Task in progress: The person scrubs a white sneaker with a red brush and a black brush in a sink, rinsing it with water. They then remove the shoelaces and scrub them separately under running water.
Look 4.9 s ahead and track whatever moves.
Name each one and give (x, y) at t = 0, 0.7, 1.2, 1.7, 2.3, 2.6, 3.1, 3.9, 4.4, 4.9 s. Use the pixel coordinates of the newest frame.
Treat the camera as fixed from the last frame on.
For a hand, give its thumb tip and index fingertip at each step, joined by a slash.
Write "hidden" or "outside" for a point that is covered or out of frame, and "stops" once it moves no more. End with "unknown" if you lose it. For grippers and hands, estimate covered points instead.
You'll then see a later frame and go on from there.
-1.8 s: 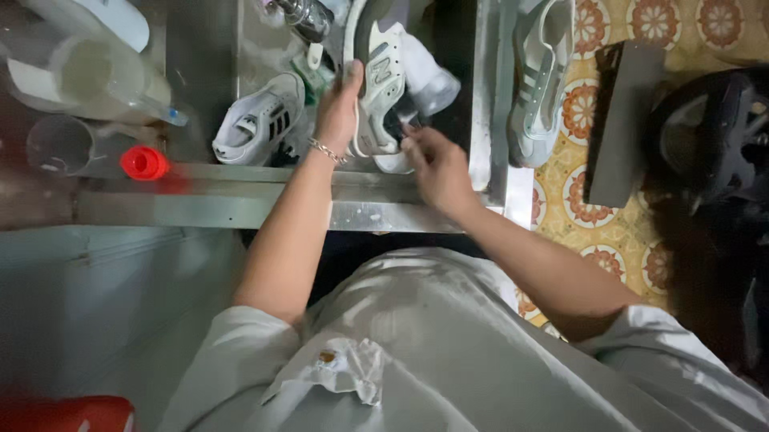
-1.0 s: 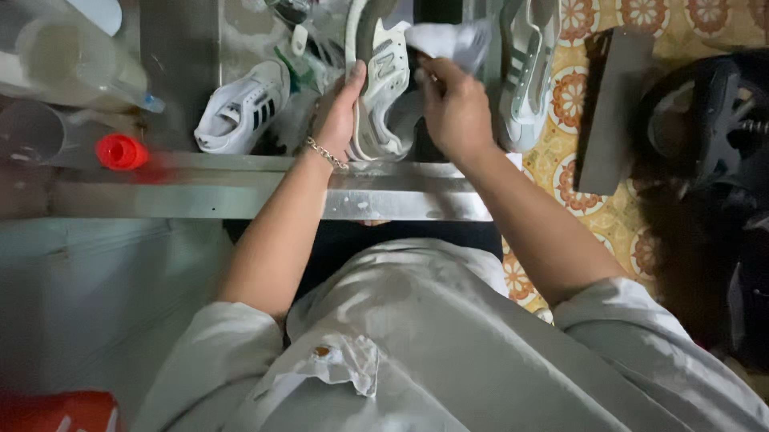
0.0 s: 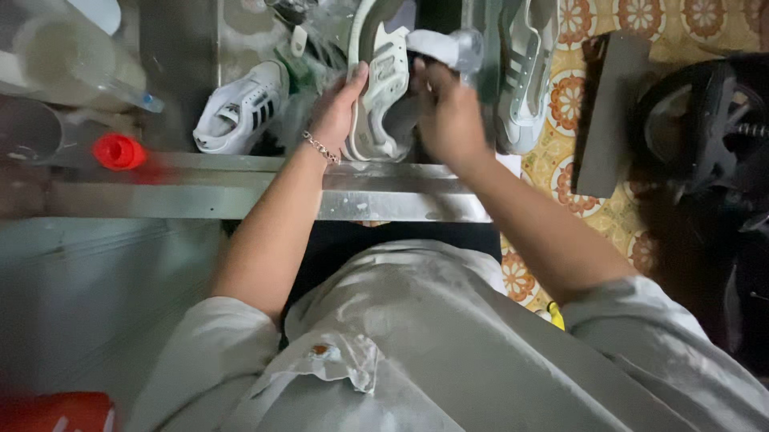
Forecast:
white and grey New Balance sneaker: (382, 78) (365, 184) (362, 186) (351, 192) (358, 195) (364, 196) (342, 192) (351, 195) (382, 192) (380, 192)
black brush: (389, 139) (373, 184) (366, 178) (342, 190) (361, 188) (380, 186) (335, 188) (335, 195) (392, 126) (382, 137)
left hand: (363, 63)/(378, 74) (322, 176)/(326, 137) (336, 217)/(318, 153) (338, 221)/(320, 162) (338, 222)/(324, 165) (340, 222)/(323, 167) (338, 223)/(322, 167) stops
right hand: (421, 92)/(415, 87) (415, 186)/(404, 183) (405, 180)/(398, 180) (390, 190)/(361, 183) (416, 196)/(381, 177) (430, 194)/(395, 180) (391, 197)/(359, 181) (376, 201)/(354, 186) (413, 125)/(413, 122) (394, 131)/(401, 136)

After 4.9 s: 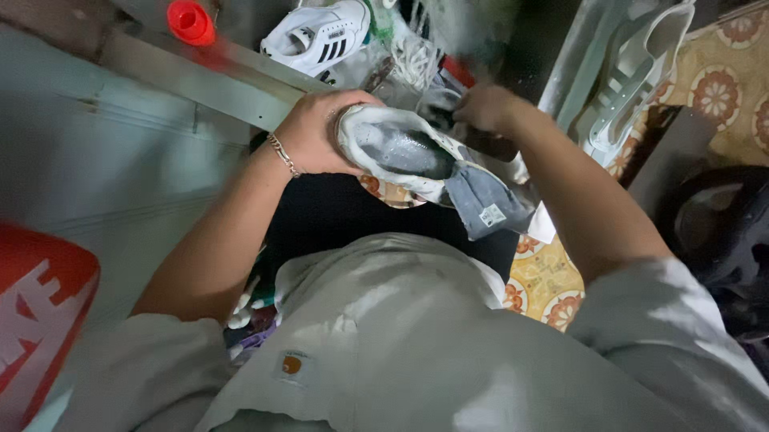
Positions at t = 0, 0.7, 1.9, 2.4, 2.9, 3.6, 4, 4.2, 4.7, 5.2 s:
white and grey New Balance sneaker: (433, 162) (417, 159) (404, 156) (393, 150) (404, 158) (407, 153) (408, 157) (389, 145) (403, 152) (395, 145)
black brush: (442, 115) (426, 154) (418, 151) (393, 143) (402, 149) (416, 148) (419, 151) (385, 134) (417, 149) (392, 138)
right hand: (457, 113)/(461, 122) (474, 173)/(460, 160) (459, 183)/(443, 144) (446, 176)/(413, 136) (468, 181)/(428, 141) (475, 187)/(434, 141) (465, 180)/(440, 141) (453, 180)/(404, 129) (475, 182)/(438, 143) (448, 181)/(412, 134)

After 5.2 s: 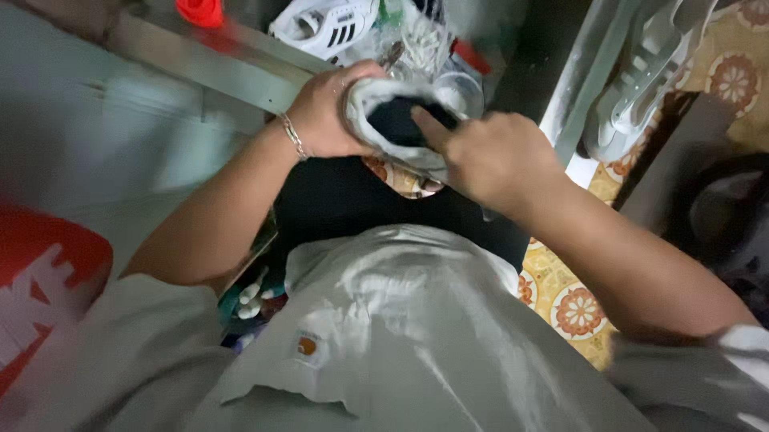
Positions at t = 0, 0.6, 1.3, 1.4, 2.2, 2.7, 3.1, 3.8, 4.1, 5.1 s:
white and grey New Balance sneaker: (406, 130) (417, 146) (418, 144) (402, 129) (405, 135) (417, 138) (405, 135) (405, 141) (420, 142) (411, 135)
black brush: (402, 122) (434, 140) (426, 138) (400, 122) (405, 128) (431, 131) (403, 124) (410, 137) (427, 141) (425, 132)
right hand: (461, 165)/(424, 118) (504, 179)/(454, 130) (488, 172)/(445, 127) (465, 165)/(420, 116) (473, 176)/(431, 117) (493, 170)/(446, 120) (465, 167)/(418, 114) (462, 176)/(426, 127) (476, 172)/(445, 135) (483, 184)/(444, 134)

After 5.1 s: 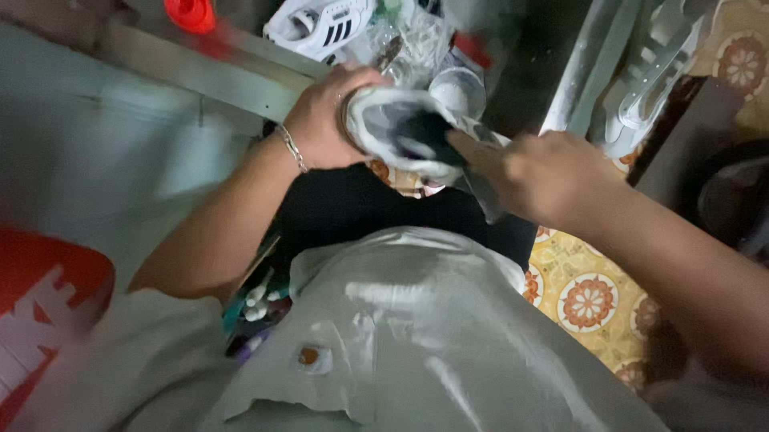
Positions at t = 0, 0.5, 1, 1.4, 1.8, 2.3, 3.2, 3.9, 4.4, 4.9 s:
white and grey New Balance sneaker: (416, 139) (434, 127) (450, 112) (430, 98) (438, 36) (475, 44) (465, 67) (467, 60) (473, 60) (468, 55)
black brush: (430, 136) (502, 124) (537, 66) (526, 52) (475, 113) (449, 133) (455, 138) (452, 138) (454, 138) (448, 139)
left hand: (384, 159)/(390, 97) (401, 164)/(383, 94) (436, 189)/(409, 147) (405, 88)/(431, 77) (442, 64)/(425, 40) (459, 87)/(443, 31) (455, 101)/(441, 35) (450, 102)/(438, 35) stops
right hand: (491, 187)/(450, 137) (526, 163)/(524, 122) (485, 137)/(519, 91) (513, 126)/(506, 105) (508, 143)/(497, 116) (464, 137)/(460, 135) (470, 144)/(472, 136) (477, 150)/(475, 131) (465, 142)/(470, 138) (461, 145)/(461, 134)

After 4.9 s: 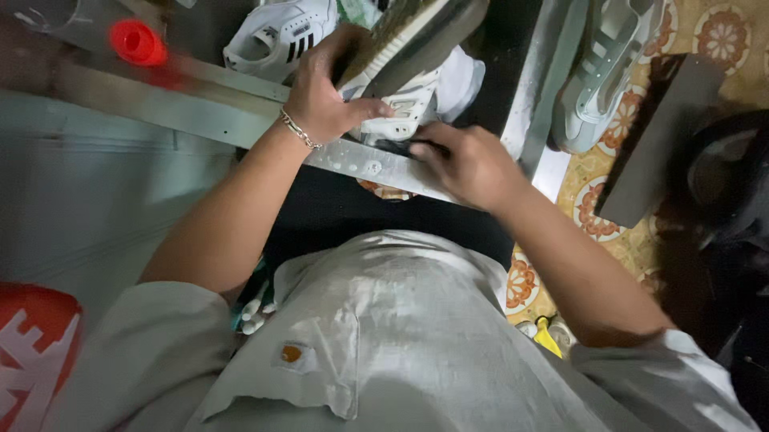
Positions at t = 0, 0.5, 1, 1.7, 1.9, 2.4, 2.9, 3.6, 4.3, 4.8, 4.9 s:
white and grey New Balance sneaker: (408, 66) (414, 58) (411, 62) (337, 34) (328, 73) (327, 99) (338, 116) (365, 147) (415, 158) (420, 161) (424, 160)
black brush: (406, 146) (406, 145) (393, 144) (468, 81) hidden hidden hidden hidden hidden hidden hidden
red brush: (437, 53) (437, 53) (437, 53) (437, 53) (437, 53) (424, 43) (417, 104) (459, 63) (472, 87) (470, 95) (480, 82)
left hand: (394, 112)/(374, 51) (397, 107)/(375, 50) (394, 106)/(371, 46) (335, 91)/(326, 37) (322, 121)/(328, 94) (345, 125)/(334, 120) (343, 121)/(364, 55) (388, 161)/(380, 105) (446, 151)/(437, 124) (450, 151)/(434, 117) (455, 148)/(444, 119)
right hand: (419, 152)/(420, 140) (419, 151)/(416, 131) (413, 150)/(418, 139) (475, 102)/(472, 74) (428, 25)/(435, 7) (417, 58)/(441, 42) (415, 112)/(426, 106) (465, 86)/(460, 56) (477, 53)/(479, 76) (487, 47)/(491, 77) (488, 42)/(491, 73)

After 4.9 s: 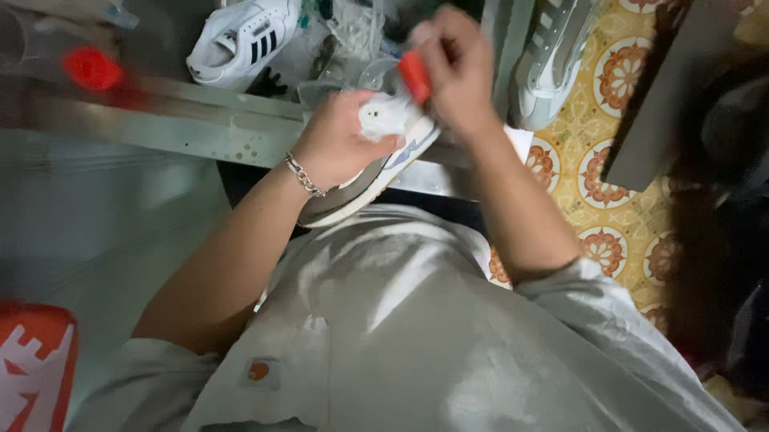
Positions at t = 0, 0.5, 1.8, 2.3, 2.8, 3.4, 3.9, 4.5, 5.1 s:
white and grey New Balance sneaker: (377, 156) (375, 163) (385, 155) (370, 178) (361, 189) (405, 113) (366, 101) (346, 101) (352, 101)
red brush: (413, 77) (399, 103) (425, 78) (395, 125) (376, 144) (507, 44) (425, 119) (360, 139) (367, 119)
left hand: (405, 142)/(393, 113) (400, 146)/(386, 116) (408, 146)/(393, 110) (406, 144)/(395, 130) (397, 142)/(387, 141) (382, 150)/(392, 120) (378, 186)/(370, 163) (363, 179)/(358, 148) (366, 176)/(359, 135)
right hand: (410, 37)/(421, 67) (411, 53)/(421, 80) (433, 40)/(439, 76) (420, 67)/(431, 99) (399, 87)/(410, 111) (526, 5)/(520, 24) (445, 83)/(450, 111) (379, 90)/(391, 112) (365, 75)/(385, 99)

